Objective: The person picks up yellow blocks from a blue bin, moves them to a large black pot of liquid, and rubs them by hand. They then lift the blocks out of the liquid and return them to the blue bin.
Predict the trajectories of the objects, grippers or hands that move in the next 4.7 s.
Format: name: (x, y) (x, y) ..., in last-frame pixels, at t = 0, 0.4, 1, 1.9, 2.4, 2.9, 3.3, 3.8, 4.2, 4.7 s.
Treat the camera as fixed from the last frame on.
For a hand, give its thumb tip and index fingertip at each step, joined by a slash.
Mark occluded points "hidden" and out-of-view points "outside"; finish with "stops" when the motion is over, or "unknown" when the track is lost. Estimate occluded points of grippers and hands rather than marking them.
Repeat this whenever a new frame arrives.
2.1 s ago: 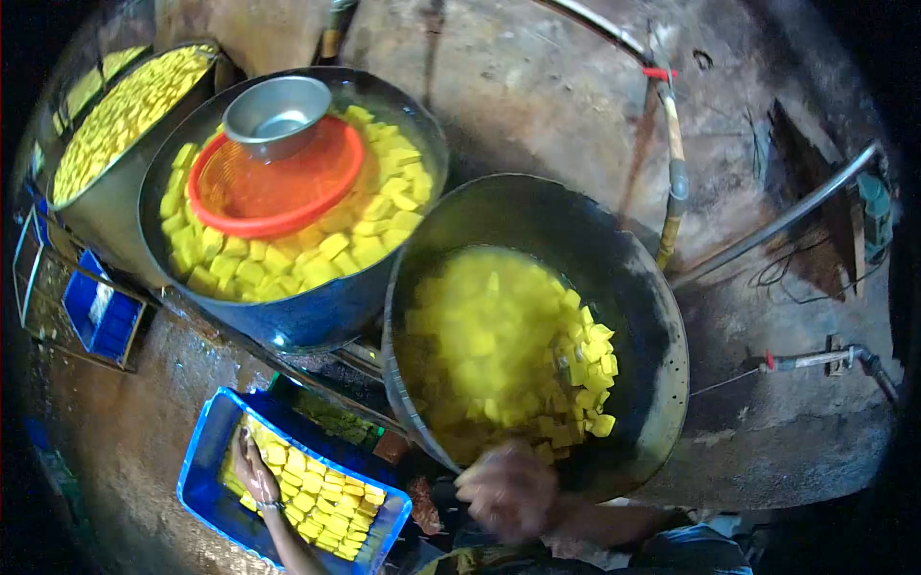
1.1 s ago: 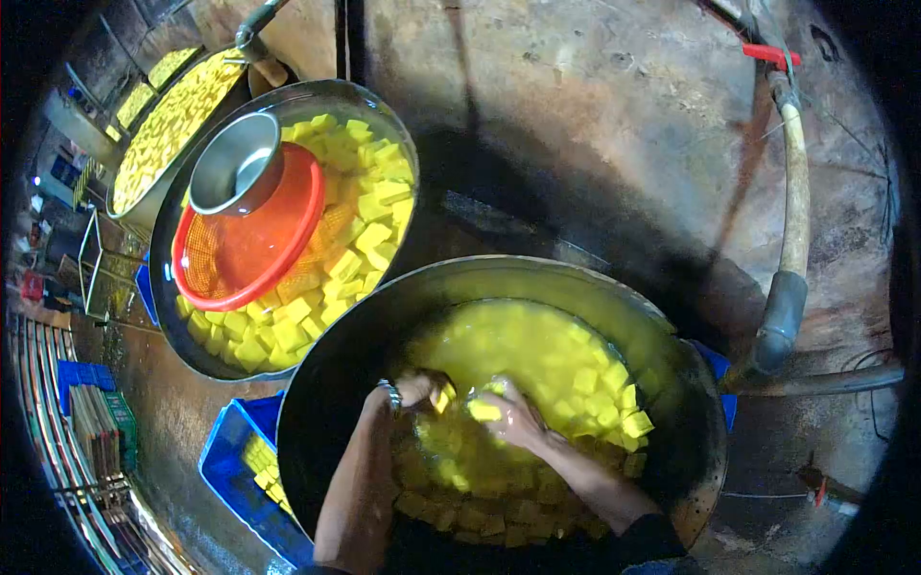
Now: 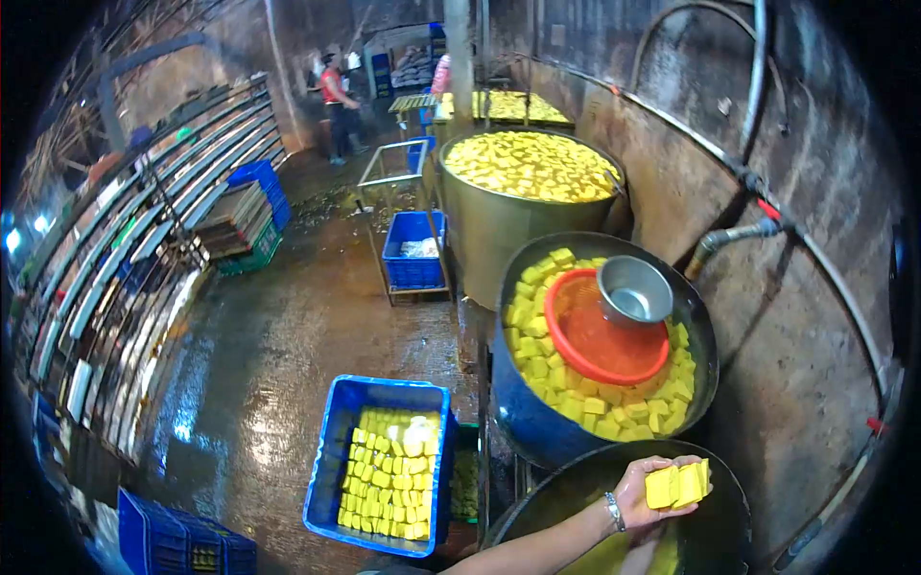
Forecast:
handful of yellow tofu blocks: (676, 484) (449, 475) (369, 413) hidden hidden hidden hidden hidden hidden hidden
handful of yellow tofu blocks: hidden hidden hidden hidden hidden (619, 521) (648, 518) (652, 524) (692, 503) (407, 438)
left hand: (672, 462)/(698, 460) (467, 451)/(489, 441) (375, 416)/(388, 407) (547, 479)/(565, 477) (566, 555)/(570, 542) (622, 523)/(631, 518) (641, 506)/(651, 509) (654, 504)/(667, 506) (679, 488)/(710, 482) (409, 430)/(425, 414)
right hand: (641, 493)/(653, 490) (418, 488)/(428, 466) (357, 409)/(373, 403) outside/(556, 573) (625, 558)/(644, 547) (633, 553)/(646, 542) (663, 511)/(673, 504) (691, 530)/(693, 538) (651, 573)/(668, 565) (381, 461)/(390, 435)

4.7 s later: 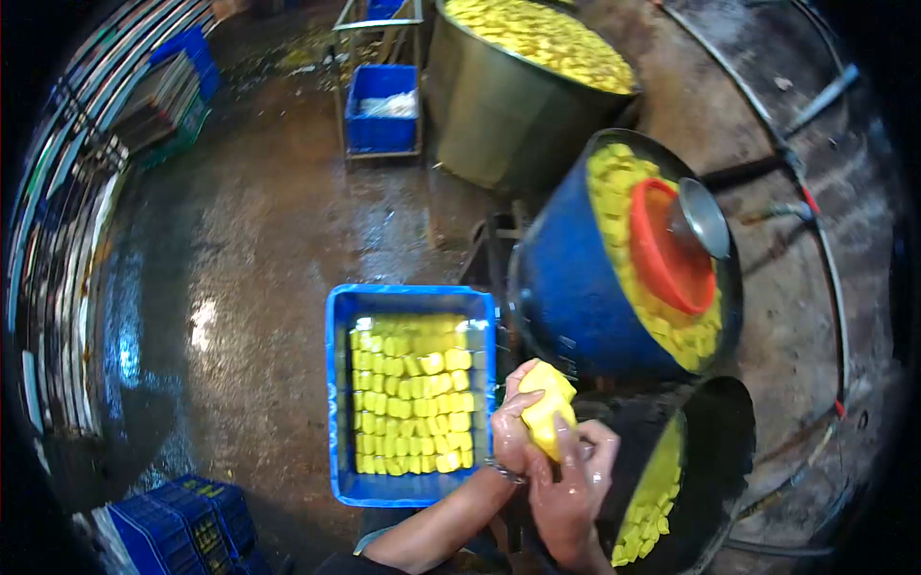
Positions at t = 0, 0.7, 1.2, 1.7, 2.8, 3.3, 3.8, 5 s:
handful of yellow tofu blocks: (548, 408) (406, 351) hidden hidden hidden hidden hidden hidden
handful of yellow tofu blocks: hidden hidden hidden hidden (670, 470) (686, 451) (683, 449) (591, 408)
left hand: (535, 390)/(533, 357) (387, 321)/(375, 321) (431, 331)/(423, 314) (637, 492)/(644, 479) (658, 440)/(660, 439) (675, 438)/(682, 437) (680, 434)/(681, 435) (575, 365)/(595, 346)
right hand: (534, 453)/(557, 422) (414, 350)/(432, 336) (618, 502)/(628, 481) (612, 510)/(634, 494) (695, 476)/(686, 468) (693, 452)/(703, 446) (703, 448)/(704, 449) (587, 459)/(610, 435)

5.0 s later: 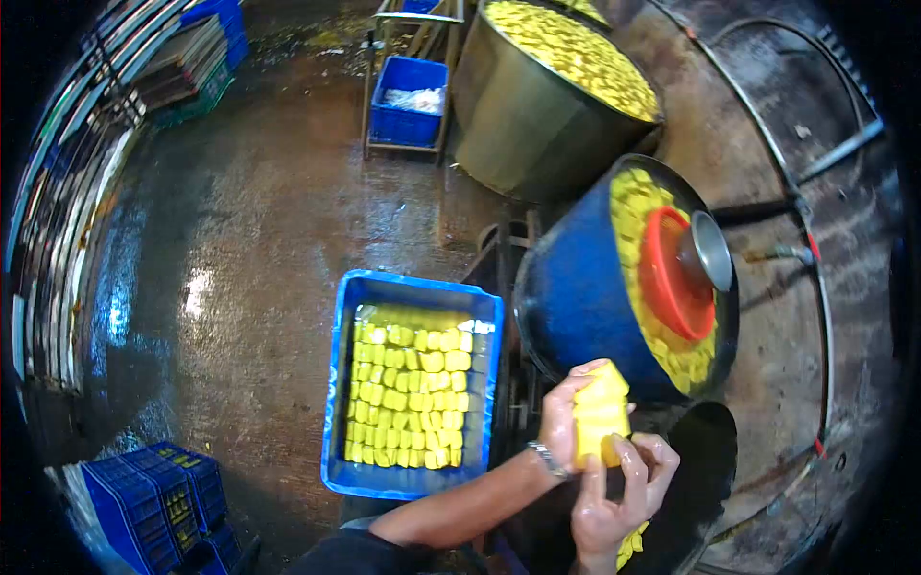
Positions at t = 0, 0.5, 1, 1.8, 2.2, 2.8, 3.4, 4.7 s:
handful of yellow tofu blocks: (600, 414) (400, 329) hidden hidden hidden hidden hidden hidden
handful of yellow tofu blocks: hidden hidden hidden hidden hidden (652, 469) (662, 451) (449, 337)
left hand: (587, 373)/(606, 358) (362, 310)/(363, 320) (418, 329)/(414, 319) (627, 480)/(631, 467) (586, 458)/(586, 453) (646, 459)/(647, 460) (664, 434)/(671, 440) (425, 315)/(440, 324)
right hand: (594, 461)/(619, 439) (433, 324)/(415, 310) (434, 339)/(408, 332) (559, 527)/(563, 517) (570, 509)/(569, 502) (665, 468)/(674, 460) (623, 478)/(631, 464) (475, 325)/(461, 317)

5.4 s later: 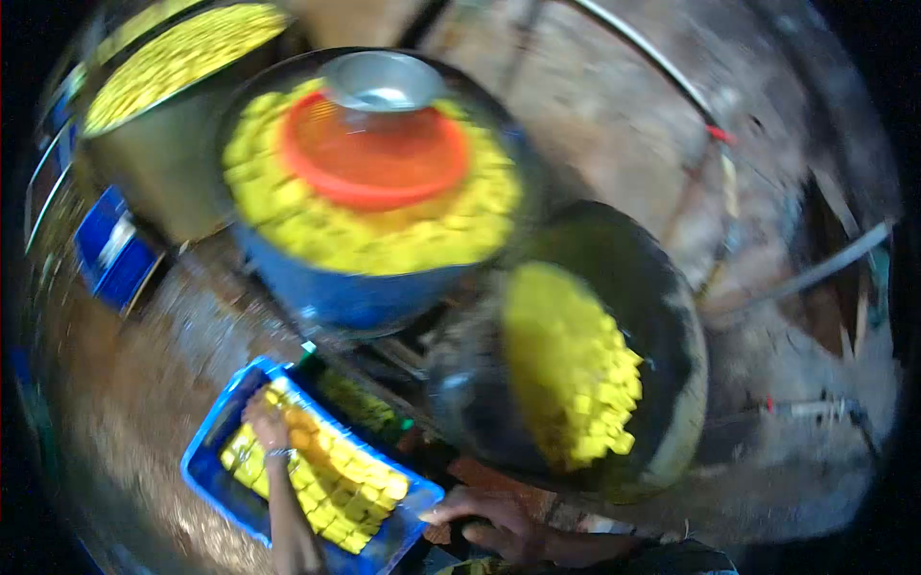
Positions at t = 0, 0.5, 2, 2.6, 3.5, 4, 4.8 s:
handful of yellow tofu blocks: hidden hidden (572, 294) (569, 290) (597, 474) (343, 553) hidden
left hand: (277, 403)/(263, 387) (611, 352)/(593, 339) (561, 280)/(564, 278) (553, 281)/(564, 272) (546, 466)/(586, 396) (341, 572)/(360, 540) (637, 332)/(620, 311)
right hand: (473, 519)/(442, 502) (570, 392)/(567, 371) (594, 311)/(603, 294) (590, 310)/(592, 296) (582, 533)/(615, 474) (332, 557)/(333, 528) (582, 401)/(580, 383)

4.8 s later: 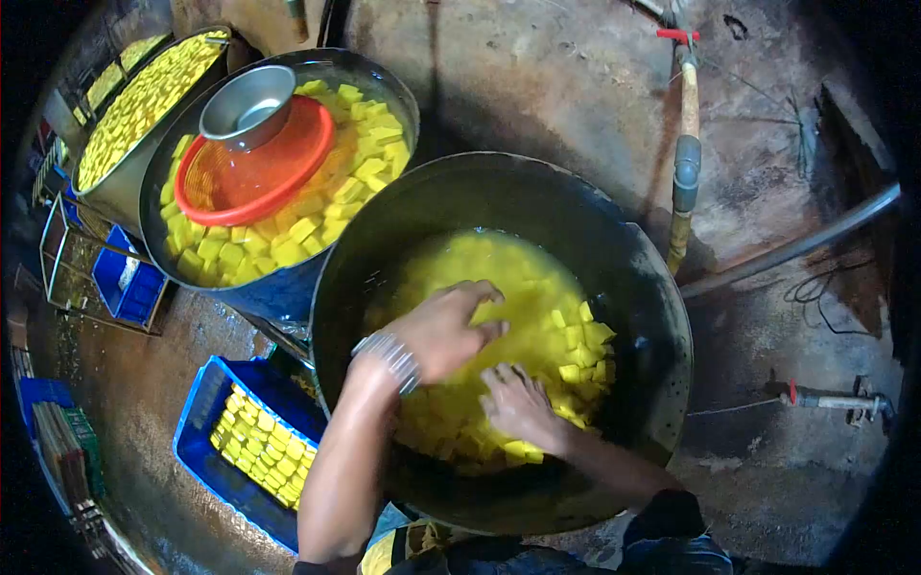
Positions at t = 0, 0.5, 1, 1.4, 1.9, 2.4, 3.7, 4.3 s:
handful of yellow tofu blocks: hidden hidden (474, 287) (454, 262) (510, 270) (301, 463) hidden hidden
left hand: (499, 326)/(489, 295) (444, 348)/(425, 327) (458, 271)/(467, 266) (433, 251)/(449, 244) (462, 256)/(479, 249) (287, 403)/(297, 366) (293, 430)/(290, 400) (467, 385)/(461, 378)
right hand: (491, 397)/(491, 375) (494, 370)/(499, 352) (506, 262)/(512, 243) (528, 298)/(528, 269) (531, 272)/(530, 245) (306, 527)/(269, 501) (467, 441)/(468, 429) (515, 314)/(526, 289)

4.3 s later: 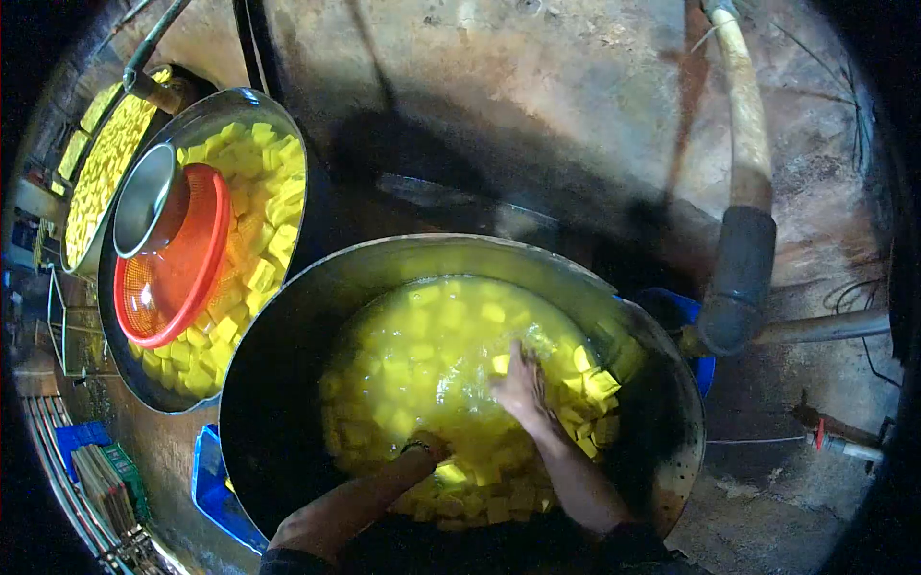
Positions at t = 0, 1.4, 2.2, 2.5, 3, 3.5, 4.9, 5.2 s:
handful of yellow tofu blocks: hidden (435, 346) (427, 342) (440, 358) (319, 424) (255, 574) hidden (320, 533)
left hand: (450, 442)/(446, 430) (413, 330)/(430, 316) (401, 326)/(416, 309) (417, 339)/(431, 322) (264, 398)/(284, 339) (255, 554)/(249, 531) (314, 548)/(309, 543) (322, 535)/(316, 524)
right hand: (490, 377)/(506, 342) (513, 340)/(518, 325) (449, 353)/(470, 334) (479, 348)/(498, 325) (528, 368)/(520, 350) outside (306, 546)/(307, 538) (306, 524)/(305, 509)

